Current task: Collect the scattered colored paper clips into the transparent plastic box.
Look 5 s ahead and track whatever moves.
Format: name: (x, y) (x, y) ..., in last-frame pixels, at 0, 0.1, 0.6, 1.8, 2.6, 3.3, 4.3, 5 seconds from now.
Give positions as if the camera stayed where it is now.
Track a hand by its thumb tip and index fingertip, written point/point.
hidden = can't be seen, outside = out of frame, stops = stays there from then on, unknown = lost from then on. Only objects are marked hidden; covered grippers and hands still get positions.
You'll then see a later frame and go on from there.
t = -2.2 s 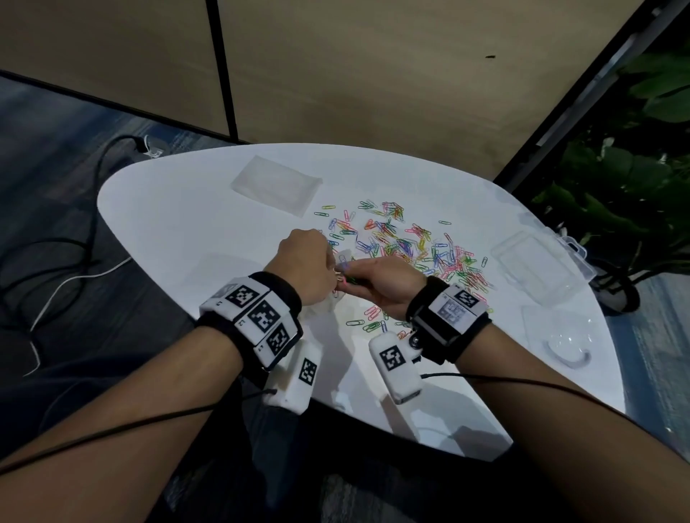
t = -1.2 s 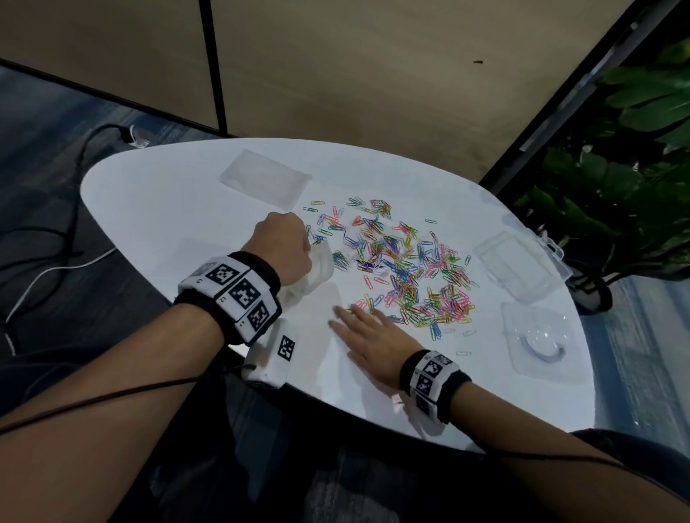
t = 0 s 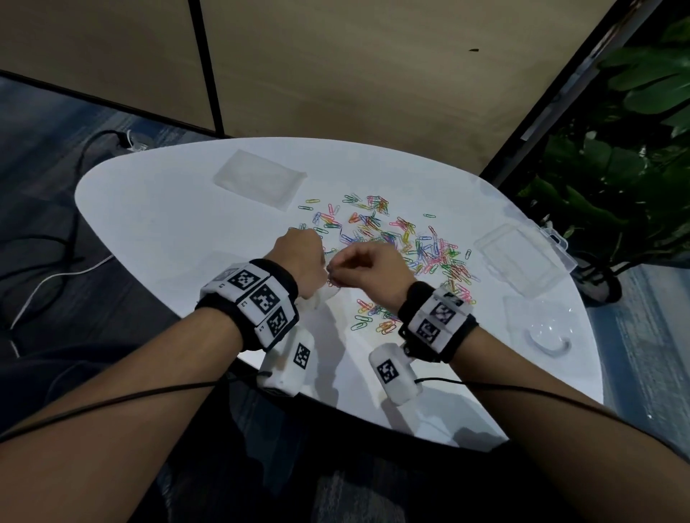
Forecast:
small clear plastic bag: (319, 293) (314, 295) (321, 275) (336, 299) (340, 274) (341, 277) (336, 286) (330, 279)
colored paper clips: (394, 246) (394, 246) (399, 257) (408, 245) (407, 256) (402, 249) (397, 235) (395, 249)
left hand: (315, 270)/(320, 272) (312, 269)/(319, 268) (303, 261)/(308, 258) (341, 263)/(349, 271) (328, 254)/(338, 257) (332, 258)/(339, 263) (332, 258)/(341, 263) (318, 256)/(330, 260)
right hand: (336, 274)/(334, 266) (332, 279)/(323, 275) (363, 322)/(366, 291) (350, 273)/(347, 265) (386, 354)/(361, 320) (414, 291)/(406, 289) (370, 268)/(353, 264) (399, 309)/(399, 287)

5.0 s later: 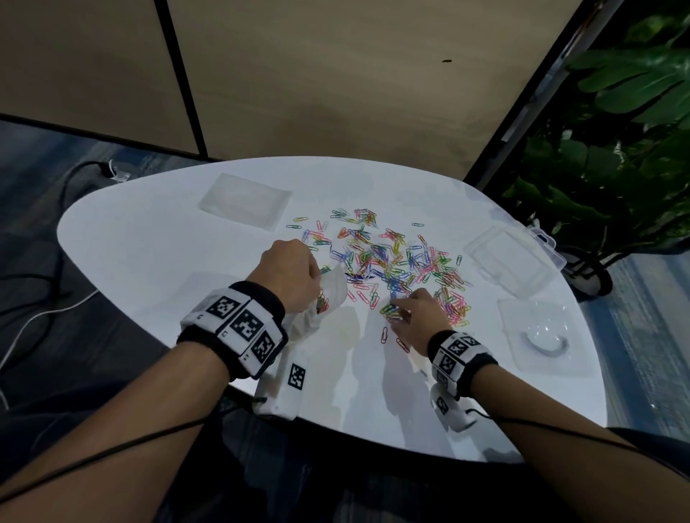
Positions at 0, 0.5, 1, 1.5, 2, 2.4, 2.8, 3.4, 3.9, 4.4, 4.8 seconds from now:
small clear plastic bag: (322, 300) (326, 299) (330, 313) (321, 297) (332, 298) (336, 298) (342, 302) (344, 321) (345, 302) (339, 302) (338, 302)
colored paper clips: (386, 262) (384, 261) (394, 260) (386, 257) (386, 257) (391, 262) (390, 255) (395, 258) (400, 266) (397, 266) (394, 263)
left hand: (308, 278)/(321, 281) (310, 280)/(325, 283) (328, 282)/(339, 284) (306, 270)/(319, 272) (319, 277)/(331, 277) (323, 278)/(335, 283) (335, 282)/(342, 287) (340, 284)/(350, 289) (335, 280)/(344, 283) (325, 278)/(338, 281) (325, 282)/(336, 283)
right hand: (394, 322)/(393, 300) (399, 302)/(404, 305) (343, 293)/(337, 290) (378, 282)/(366, 266) (422, 329)/(411, 296) (439, 304)/(426, 303) (397, 274)/(393, 266) (354, 299)/(343, 299) (454, 363)/(470, 324) (399, 335)/(418, 303) (413, 307)/(407, 310)

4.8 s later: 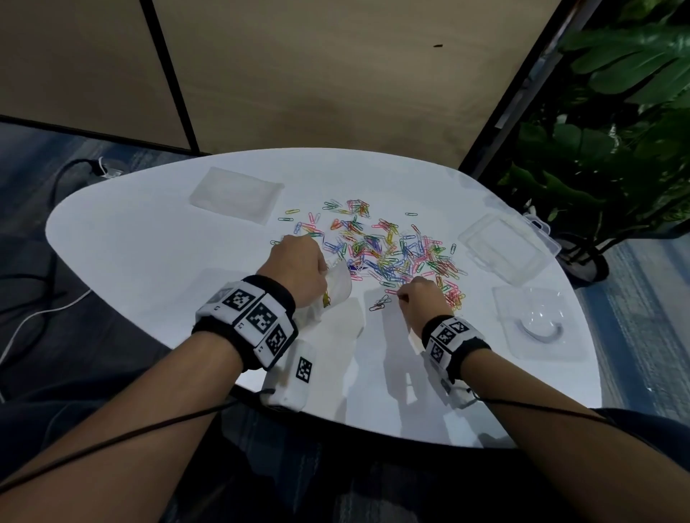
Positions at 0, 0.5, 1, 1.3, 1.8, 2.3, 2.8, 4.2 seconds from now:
small clear plastic bag: (329, 293) (333, 295) (342, 292) (343, 290) (337, 292) (337, 294) (345, 302) (333, 291)
colored paper clips: (384, 252) (380, 239) (384, 250) (384, 250) (379, 252) (385, 250) (397, 236) (379, 246)
left hand: (315, 273)/(327, 274) (328, 270)/(335, 274) (330, 270)/(338, 276) (331, 269)/(339, 274) (327, 267)/(335, 269) (325, 272)/(337, 274) (344, 268)/(348, 276) (329, 258)/(334, 264)
right hand: (406, 296)/(401, 300) (384, 267)/(378, 267) (374, 276)/(367, 266) (450, 339)/(467, 306) (412, 294)/(429, 277) (418, 282)/(417, 288) (368, 265)/(363, 268) (401, 281)/(403, 285)

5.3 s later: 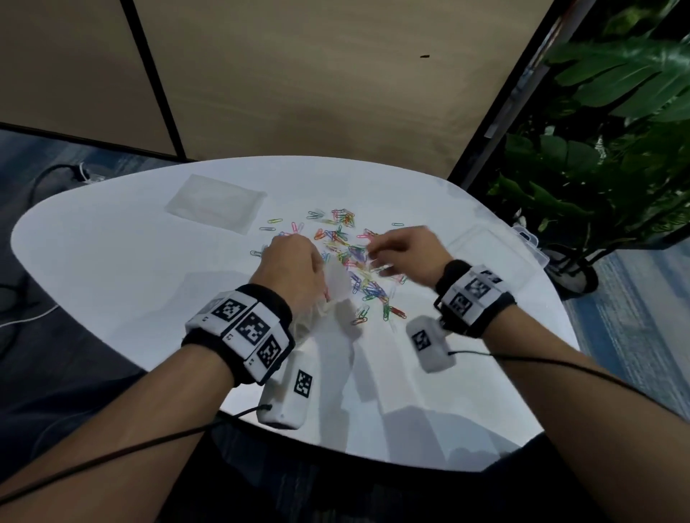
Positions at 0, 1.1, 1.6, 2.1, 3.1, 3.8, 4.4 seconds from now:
small clear plastic bag: (327, 299) (333, 295) (329, 312) (312, 295) (317, 294) (308, 312) (296, 296)
colored paper clips: (354, 257) (364, 255) (365, 239) (358, 255) (347, 245) (345, 234) (346, 251)
left hand: (316, 264)/(327, 268) (329, 266)/(337, 272) (332, 266)/(343, 270) (301, 261)/(313, 264) (306, 260)/(315, 264) (308, 262)/(323, 269) (283, 257)/(290, 258)
right hand: (381, 258)/(368, 252) (383, 248)/(376, 246) (343, 282)/(339, 278) (424, 259)/(430, 251) (357, 247)/(351, 245) (330, 283)/(313, 279) (371, 304)/(384, 270)

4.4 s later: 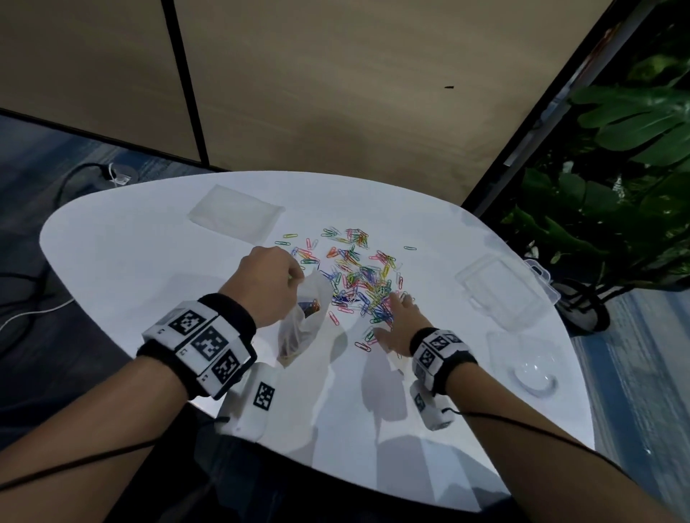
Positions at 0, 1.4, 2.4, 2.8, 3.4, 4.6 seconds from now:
small clear plastic bag: (305, 317) (320, 333) (278, 319) (285, 320) (289, 319) (256, 318)
colored paper clips: (358, 276) (366, 263) (349, 274) (349, 273) (352, 258) (342, 267)
left hand: (297, 278)/(303, 278) (331, 288)/(345, 293) (269, 280)/(280, 282) (276, 282)/(289, 284) (281, 282)/(296, 286) (241, 278)/(253, 280)
right hand: (377, 327)/(392, 293) (340, 305)/(330, 305) (376, 327)/(391, 296) (387, 307)/(384, 311) (324, 271)/(315, 272) (338, 310)/(334, 282)

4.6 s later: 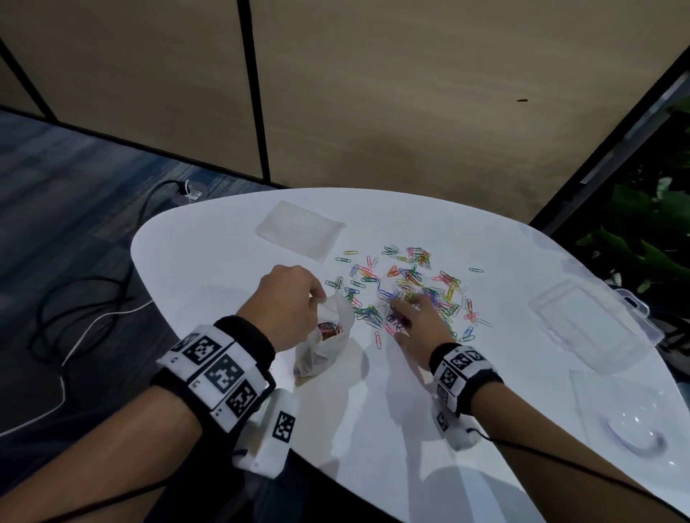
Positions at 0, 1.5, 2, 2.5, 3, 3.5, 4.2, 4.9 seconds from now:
small clear plastic bag: (325, 338) (329, 346) (321, 334) (327, 337) (325, 350) (316, 328) (318, 330) (356, 327)
colored paper clips: (404, 287) (413, 278) (410, 285) (404, 282) (408, 278) (403, 276) (403, 276) (420, 288)
left hand: (313, 295)/(322, 297) (325, 298)/(345, 292) (309, 291)/(326, 287) (317, 297)/(332, 291) (329, 301)/(345, 301) (297, 290)/(315, 290) (304, 295)/(320, 290) (347, 300)/(360, 298)
right hand: (399, 332)/(395, 302) (363, 320)/(341, 322) (374, 333)/(359, 306) (410, 315)/(408, 324) (355, 311)/(346, 308) (382, 285)/(362, 278) (446, 332)/(426, 301) (454, 287)/(450, 280)

